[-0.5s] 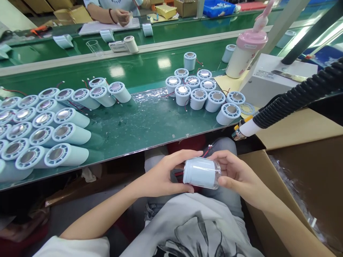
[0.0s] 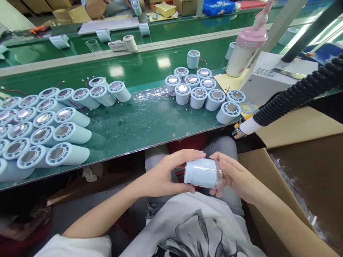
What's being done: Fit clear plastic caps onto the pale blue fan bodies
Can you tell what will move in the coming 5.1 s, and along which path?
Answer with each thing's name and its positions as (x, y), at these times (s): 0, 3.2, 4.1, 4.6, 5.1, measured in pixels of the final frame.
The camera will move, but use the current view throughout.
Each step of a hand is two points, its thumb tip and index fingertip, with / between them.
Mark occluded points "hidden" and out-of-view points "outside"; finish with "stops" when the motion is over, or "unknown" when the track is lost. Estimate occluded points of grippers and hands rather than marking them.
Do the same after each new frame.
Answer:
pale blue fan body: (200, 173) (159, 52) stops
clear plastic cap: (211, 175) (160, 57) stops
pale blue fan body: (120, 91) (155, 146) (191, 161) (193, 160) (196, 166)
left hand: (194, 196)/(207, 157) (165, 132)/(169, 140) (195, 180)/(198, 147) (195, 177)/(198, 146) (196, 190)/(203, 149)
right hand: (216, 159)/(209, 167) (204, 171)/(192, 158) (204, 152)/(210, 162) (206, 174)/(203, 159) (211, 169)/(206, 157)

